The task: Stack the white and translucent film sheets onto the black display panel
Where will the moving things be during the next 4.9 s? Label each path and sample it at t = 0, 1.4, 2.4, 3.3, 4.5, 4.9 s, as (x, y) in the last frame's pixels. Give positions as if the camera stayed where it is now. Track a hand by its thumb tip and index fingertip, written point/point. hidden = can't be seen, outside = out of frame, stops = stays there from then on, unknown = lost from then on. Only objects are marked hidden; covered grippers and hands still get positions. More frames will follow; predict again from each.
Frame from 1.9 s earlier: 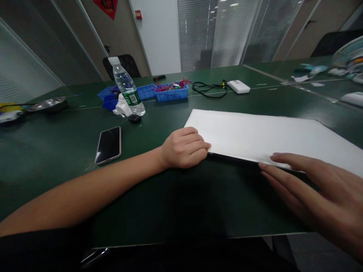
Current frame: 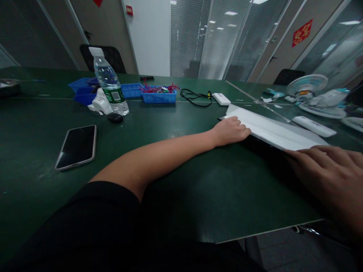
black display panel: (269, 151) (239, 156) (187, 144) (183, 159) stops
translucent film sheet: (278, 132) (281, 127) hidden (242, 126) (193, 139) (186, 139)
left hand: (243, 129)/(242, 132) (183, 163)/(197, 160) (140, 175)/(158, 168) (145, 172)/(154, 149) (141, 162)/(153, 149) (143, 159)/(145, 151)

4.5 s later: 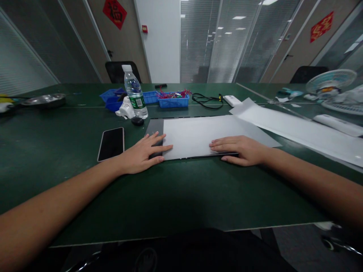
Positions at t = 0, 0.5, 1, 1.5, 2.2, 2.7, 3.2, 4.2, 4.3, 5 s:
translucent film sheet: (211, 134) (203, 136) (198, 136) (197, 137) (198, 136) (198, 136) (198, 136) (198, 136) (198, 136) hidden
translucent film sheet: (295, 128) (295, 128) (295, 128) (295, 128) (300, 128) (301, 128) (279, 122) (214, 135) (214, 135) (199, 137)
left hand: (163, 157)/(172, 147) (165, 154)/(165, 148) (161, 147)/(155, 146) (157, 145)/(150, 145) (158, 145)/(153, 143) (161, 148)/(157, 141) (161, 149)/(158, 142) (160, 147)/(157, 141) (160, 147)/(157, 141) (161, 146)/(158, 138)
right hand: (224, 159)/(210, 153) (228, 150)/(217, 142) (233, 139)/(226, 136) (232, 141)/(225, 140) (260, 125)/(267, 118) (265, 124)/(268, 126) (259, 121)/(255, 118) (227, 143)/(220, 137) (231, 132)/(230, 129) (228, 137)/(224, 136)

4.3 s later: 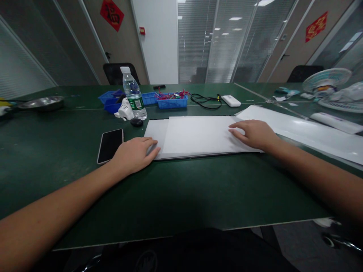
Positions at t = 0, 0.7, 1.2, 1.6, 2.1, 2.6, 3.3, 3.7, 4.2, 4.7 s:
translucent film sheet: (213, 134) (198, 137) stops
right hand: (230, 131)/(229, 129) (227, 137)/(223, 136) (225, 137)/(220, 131) (225, 138)/(217, 131) (225, 140)/(216, 133) (224, 143)/(216, 137) (224, 144)/(216, 139) (225, 143)/(216, 139) (258, 125)/(263, 120) (256, 125)/(263, 122)

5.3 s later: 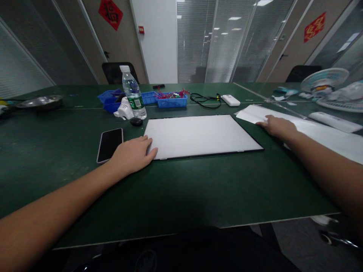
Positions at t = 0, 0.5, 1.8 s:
glossy white sheet: (301, 128) (292, 120) (219, 134)
right hand: (256, 122)/(267, 118) (267, 109)/(275, 106) (234, 128)/(239, 126)

